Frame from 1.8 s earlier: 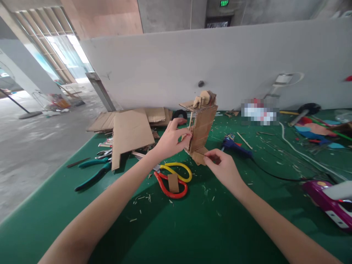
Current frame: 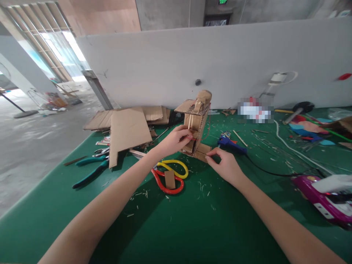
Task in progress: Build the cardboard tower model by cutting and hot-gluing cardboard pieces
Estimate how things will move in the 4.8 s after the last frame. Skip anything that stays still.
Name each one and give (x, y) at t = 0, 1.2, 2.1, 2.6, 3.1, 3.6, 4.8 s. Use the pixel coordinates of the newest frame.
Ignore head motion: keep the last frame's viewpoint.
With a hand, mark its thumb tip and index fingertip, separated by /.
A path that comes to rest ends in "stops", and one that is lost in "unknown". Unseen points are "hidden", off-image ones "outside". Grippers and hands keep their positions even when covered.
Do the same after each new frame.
cardboard tower model: (197, 126) (198, 125) (197, 125) (198, 125) (198, 125) (197, 125) (188, 126)
left hand: (191, 137)/(192, 140) (194, 143)/(193, 143) (194, 144)/(192, 143) (194, 143)/(192, 144) (194, 143)/(192, 144) (194, 143)/(192, 143) (179, 132)/(178, 133)
right hand: (208, 157)/(208, 157) (205, 157)/(204, 158) (205, 158)/(206, 159) (204, 158)/(205, 159) (204, 157)/(204, 159) (204, 157)/(204, 158) (231, 147)/(228, 144)

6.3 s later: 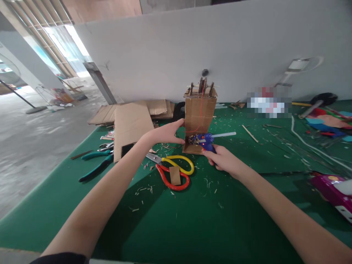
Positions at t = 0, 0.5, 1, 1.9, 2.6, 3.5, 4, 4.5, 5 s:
blue hot glue gun: (203, 141) (203, 142) (204, 144) (207, 150) (204, 142) (204, 141) (205, 141) (203, 143) (223, 139)
left hand: (185, 143)/(191, 124) (185, 146)/(191, 124) (185, 146)/(191, 125) (184, 141)/(183, 120) (186, 147)/(178, 152) stops
right hand: (202, 151)/(202, 153) (202, 152)/(204, 157) (203, 156)/(208, 162) (205, 161)/(208, 164) (201, 151)/(205, 156) (202, 152)/(203, 152) (202, 151)/(203, 152) (203, 153)/(206, 157) (221, 150)/(225, 156)

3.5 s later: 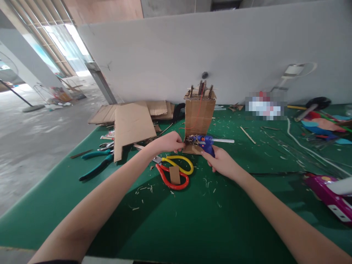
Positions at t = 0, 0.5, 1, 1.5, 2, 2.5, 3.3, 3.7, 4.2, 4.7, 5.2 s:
blue hot glue gun: (203, 142) (205, 141) (203, 143) (222, 139) (245, 135) (241, 123) (259, 124) (253, 126) (241, 127) (256, 131) (240, 151)
small cardboard rectangle: (174, 175) (174, 175) (174, 175) (174, 175) (174, 175) (174, 175) (184, 150) (188, 136) (212, 142) (190, 149) (187, 145)
left hand: (183, 147)/(180, 153) (183, 147)/(181, 153) (183, 147)/(181, 153) (184, 146)/(181, 152) (186, 142)/(178, 150) (176, 134)/(172, 139) (190, 167)/(185, 165) (188, 137)/(192, 131) (207, 143)/(208, 140) (193, 153)/(189, 156) (185, 147)/(184, 148)
right hand: (201, 152)/(202, 153) (202, 151)/(202, 152) (202, 153)/(205, 157) (220, 150)/(224, 156) (242, 147)/(235, 146) (244, 132)/(244, 122) (249, 132)/(258, 124) (245, 132)/(251, 125) (237, 137)/(241, 128) (238, 136)/(236, 133) (225, 154)/(220, 162)

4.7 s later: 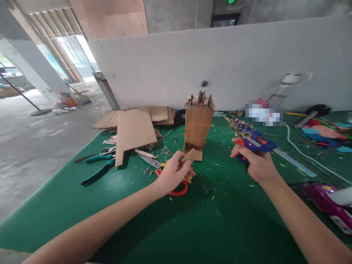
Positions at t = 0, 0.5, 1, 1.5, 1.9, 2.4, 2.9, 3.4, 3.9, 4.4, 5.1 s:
blue hot glue gun: (252, 139) (237, 159) (218, 159) (216, 162) (214, 162) (214, 160) (215, 159) (216, 157) (215, 159) (215, 162) (216, 158)
small cardboard rectangle: (189, 155) (186, 151) (183, 147) stops
left hand: (192, 159)/(188, 162) (184, 154)/(183, 154) (177, 151)/(179, 150) stops
right hand: (235, 144)/(234, 141) (223, 161)/(219, 168) (205, 161)/(206, 170) (202, 165)/(207, 175) (201, 165)/(208, 176) (201, 164)/(208, 175) (202, 162)/(210, 173) (201, 161)/(211, 171) (200, 164)/(211, 175) (200, 166)/(208, 176) (202, 161)/(211, 172)

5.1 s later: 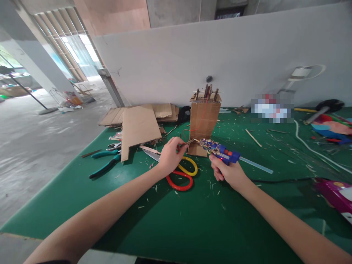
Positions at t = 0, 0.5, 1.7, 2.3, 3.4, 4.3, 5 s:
right hand: (208, 155)/(217, 166) (210, 157)/(215, 167) (211, 158)/(219, 171) (208, 163)/(219, 177) unknown

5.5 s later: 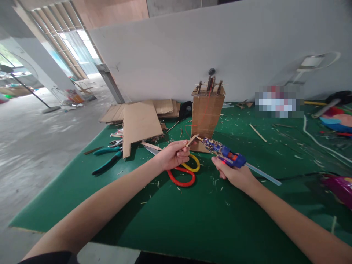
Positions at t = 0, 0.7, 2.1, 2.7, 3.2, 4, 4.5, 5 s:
blue hot glue gun: (228, 155) (228, 154) (222, 162) (222, 161) (234, 156) (253, 137) (250, 137) (250, 136)
small cardboard rectangle: (192, 140) (192, 140) (192, 140) (192, 140) (192, 139) (200, 146) (209, 146) hidden
left hand: (189, 142)/(192, 143) (189, 142)/(192, 144) (189, 143)/(193, 143) (188, 142)/(191, 144) (189, 143)/(188, 146) (202, 152)/(199, 146) (210, 148)/(208, 143) (212, 149)/(212, 145)
right hand: (210, 159)/(220, 169) (210, 159)/(221, 169) (207, 168)/(222, 175) (207, 169)/(222, 175) (225, 159)/(226, 153) (253, 143)/(262, 134) (248, 143)/(256, 135) (245, 142)/(255, 135)

